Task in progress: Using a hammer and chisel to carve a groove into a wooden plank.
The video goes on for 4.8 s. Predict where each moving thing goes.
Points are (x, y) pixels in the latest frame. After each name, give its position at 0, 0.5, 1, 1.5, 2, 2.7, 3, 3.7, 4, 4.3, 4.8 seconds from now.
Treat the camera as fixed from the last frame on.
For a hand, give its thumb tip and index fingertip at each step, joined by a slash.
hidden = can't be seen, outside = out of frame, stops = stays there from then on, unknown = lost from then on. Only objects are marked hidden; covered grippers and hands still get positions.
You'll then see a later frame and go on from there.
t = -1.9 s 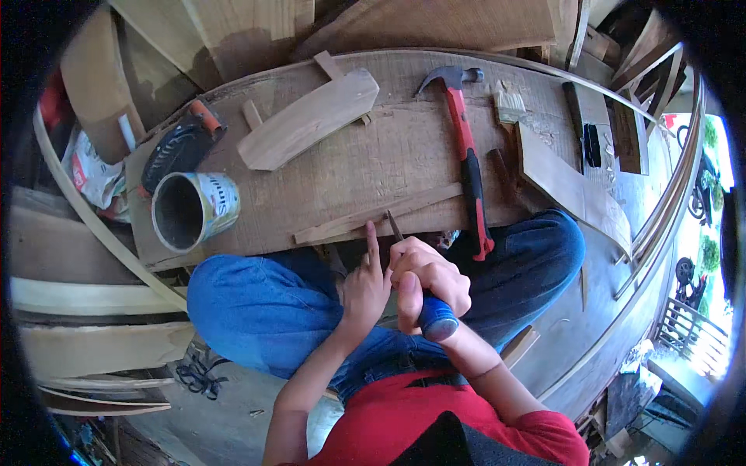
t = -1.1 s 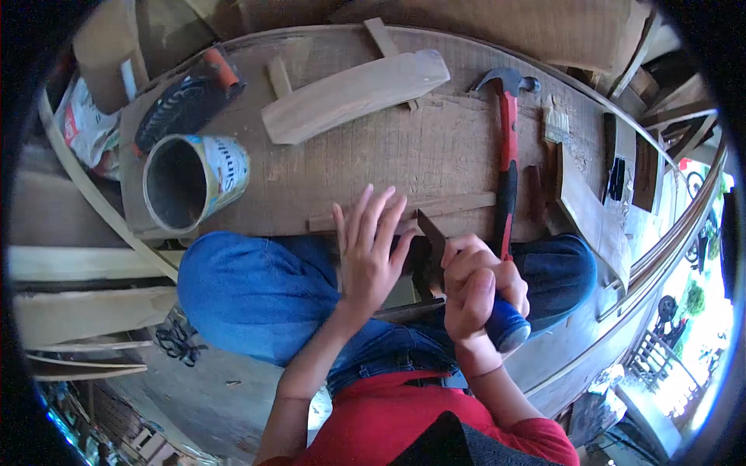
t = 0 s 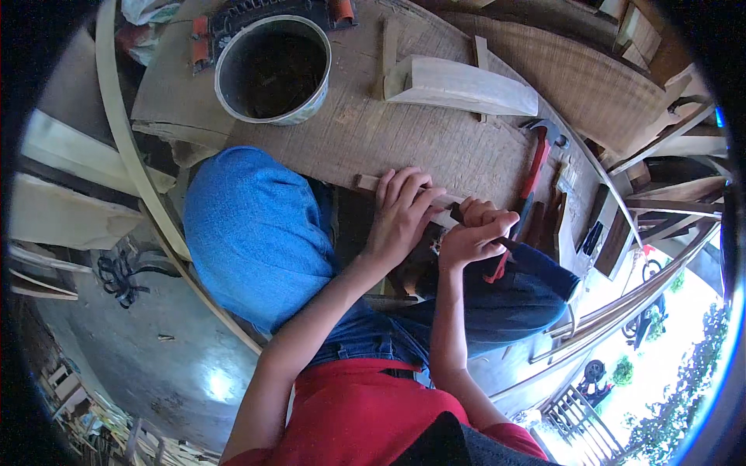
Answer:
blue-handled chisel: (520, 254) (523, 250) (521, 253) (524, 239) (528, 306) (522, 300) (523, 301) (526, 303) (534, 279) (524, 255) (525, 241)
thin wooden strip: (438, 199) (439, 199) (436, 197) (438, 199) (450, 202) (476, 235) (489, 231) (459, 196) (453, 196) (449, 198) (446, 195)
left hand: (437, 210)/(441, 189) (436, 208)/(441, 191) (436, 209)/(440, 191) (435, 206)/(439, 188) (437, 205)/(435, 188) (431, 242)/(452, 202) (441, 242)/(469, 191) (439, 193)/(447, 180) (440, 188)/(444, 177) (439, 195)/(447, 176) (440, 197)/(445, 181)
right hand: (516, 214)/(484, 228) (519, 211)/(488, 224) (515, 207)/(485, 223) (515, 198)/(485, 213) (527, 274)/(501, 287) (520, 278)/(497, 293) unknown

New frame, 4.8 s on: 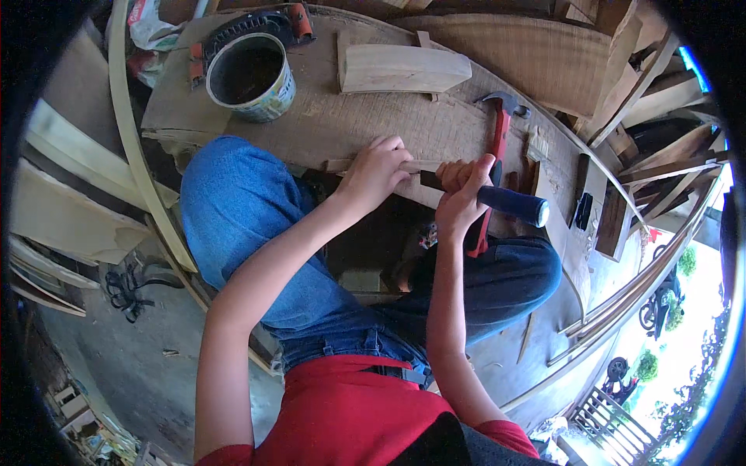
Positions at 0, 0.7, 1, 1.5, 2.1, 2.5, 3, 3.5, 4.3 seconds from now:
blue-handled chisel: (490, 196) (488, 188) (485, 187) (466, 176) (475, 166) (490, 189) (501, 192) (508, 197) (509, 206)
red and black claw hammer: (495, 165) (495, 165) (495, 165) (487, 164) (547, 196) (601, 305) (640, 359) (646, 375) (645, 387)
thin wooden strip: (408, 168) (409, 167) (385, 168) stops
left hand: (407, 175)/(409, 160) (406, 174)/(409, 159) (507, 230)/(518, 147) (506, 182)/(482, 187) (511, 177)/(485, 177) (522, 191)/(498, 192) (521, 205)/(517, 190) (522, 212)/(524, 193) (519, 222)/(525, 200)
right hand: (492, 160)/(466, 187) (489, 153)/(464, 181) (473, 156)/(451, 173) (473, 181)/(490, 158) (557, 178)/(548, 179) (578, 333)/(562, 327) (626, 366)/(611, 357) (640, 378)/(617, 368) (636, 369)/(612, 361)

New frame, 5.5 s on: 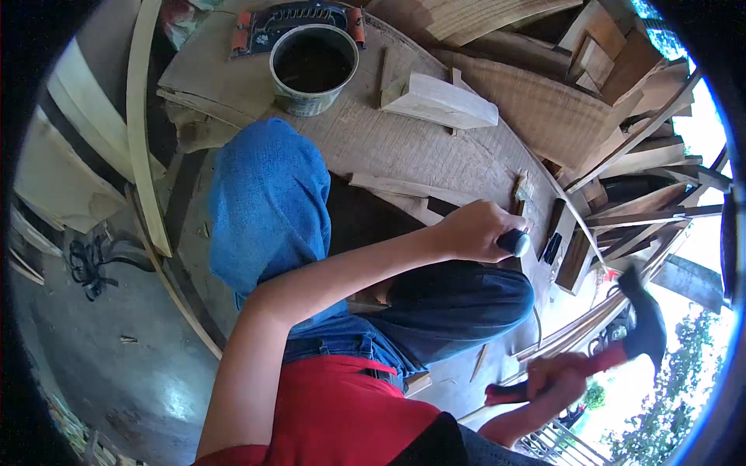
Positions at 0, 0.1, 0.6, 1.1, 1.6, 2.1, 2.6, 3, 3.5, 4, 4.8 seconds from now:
red and black claw hammer: (586, 367) (599, 392) (566, 361) (546, 334) (578, 350) (602, 389) (579, 395) (580, 397) (557, 353) (550, 335) (596, 396)
right hand: (569, 363)/(553, 365) (589, 388)/(570, 379) (548, 350)/(536, 357) (518, 343)/(515, 348) (554, 356)/(550, 356) (594, 392)/(572, 379) (564, 379)/(549, 370) (568, 383)/(548, 371) (538, 337)/(523, 349) (531, 341)/(519, 352) (563, 363)/(551, 363)

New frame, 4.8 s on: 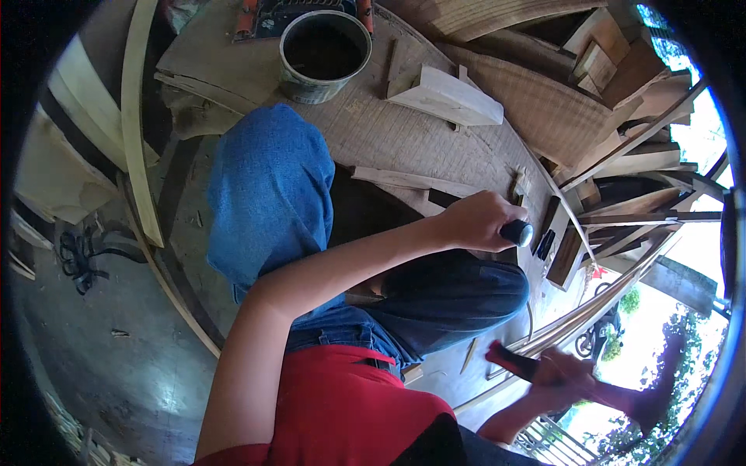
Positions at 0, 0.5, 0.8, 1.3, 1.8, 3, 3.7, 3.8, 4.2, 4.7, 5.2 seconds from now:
blue-handled chisel: (506, 230) (506, 229) (506, 230) (506, 229) (503, 228) (507, 233) (498, 214) (474, 182) (464, 153) (465, 161) (465, 172)
red and black claw hammer: (592, 388) (558, 341) (605, 406) (599, 414) (592, 411) (563, 343) (560, 265) (520, 229) (489, 204) stops
thin wooden strip: (416, 181) (416, 181) (416, 181) (416, 181) (416, 181) (416, 181) (416, 181) (416, 181) (416, 181) (432, 186) (439, 172)
left hand: (517, 243)/(514, 227) (517, 245)/(516, 229) (516, 244)/(515, 229) (516, 243)/(516, 228) (513, 244)/(515, 228) (518, 247)/(517, 230) (514, 231)/(507, 220) (507, 208)/(489, 202) (494, 158)/(466, 170) (485, 150)/(463, 168) (477, 149)/(449, 169)
right hand: (561, 355)/(549, 356) (550, 348)/(533, 353) (594, 378)/(574, 378) (600, 392)/(580, 393) (602, 402)/(575, 391) (543, 331)/(537, 348) (539, 256)/(532, 265) (510, 218)/(511, 223) (472, 190)/(487, 191) (421, 195)/(431, 178) (432, 190)/(442, 175)

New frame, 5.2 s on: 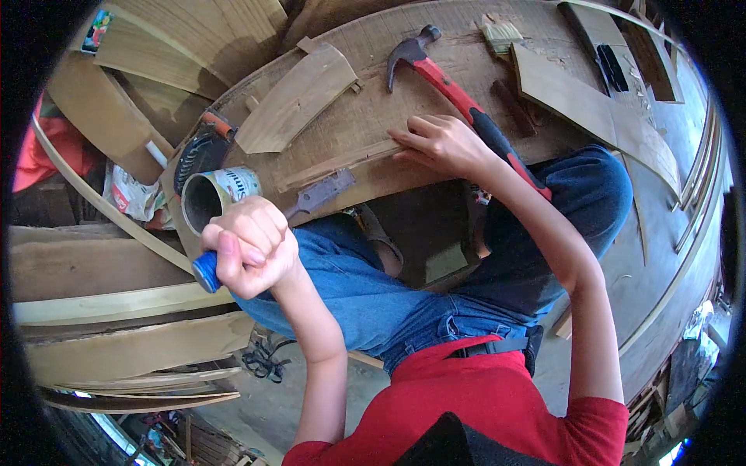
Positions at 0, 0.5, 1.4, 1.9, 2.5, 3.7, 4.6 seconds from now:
blue-handled chisel: (274, 221) (284, 209) (299, 182) (300, 180) (305, 175) (276, 161) (356, 93)
red and black claw hammer: (472, 111) (472, 111) (472, 111) (472, 111) (472, 111) (472, 111) (504, 204)
left hand: (226, 237)/(247, 253) (262, 199)/(280, 222) (241, 188)/(262, 209) (240, 189)/(261, 210) (257, 177)/(270, 200) (295, 127)/(286, 159) (392, 88)/(379, 111)
right hand: (402, 155)/(395, 134) (406, 157)/(401, 144) (400, 160)/(407, 152) (399, 160)/(399, 147) (400, 159)/(400, 149) (404, 144)/(398, 120) (492, 143)/(493, 168)

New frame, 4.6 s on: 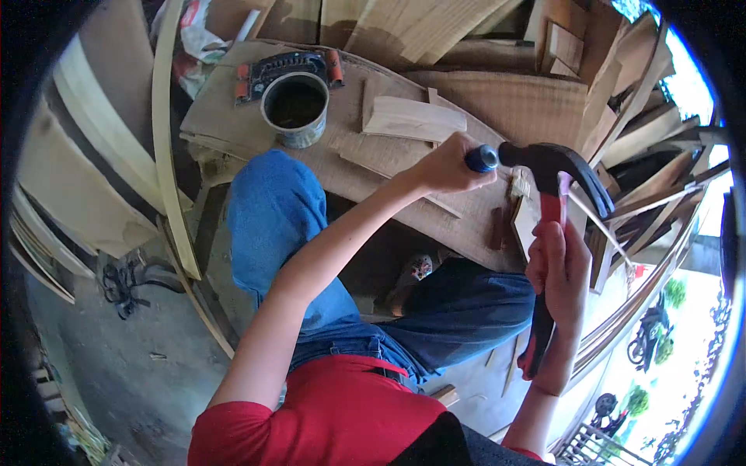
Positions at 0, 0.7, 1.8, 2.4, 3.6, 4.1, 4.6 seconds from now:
blue-handled chisel: (476, 160) (476, 153) (472, 156) (474, 158) (481, 162) (464, 157) (455, 153)
red and black claw hammer: (551, 242) (544, 242) (464, 220) (464, 221) (566, 248) (586, 259) (566, 266)
left hand: (494, 175)/(476, 177) (493, 168)/(477, 173) (491, 173)/(472, 173) (489, 171)/(472, 174) (495, 179)/(480, 180) (482, 174)/(468, 175) (475, 164)/(460, 168)
right hand: (556, 224)/(540, 235) (541, 223)/(531, 234) (448, 204)/(456, 206) (448, 202)/(457, 208) (571, 227)/(555, 240) (593, 246)/(568, 264) (561, 258)/(545, 272)

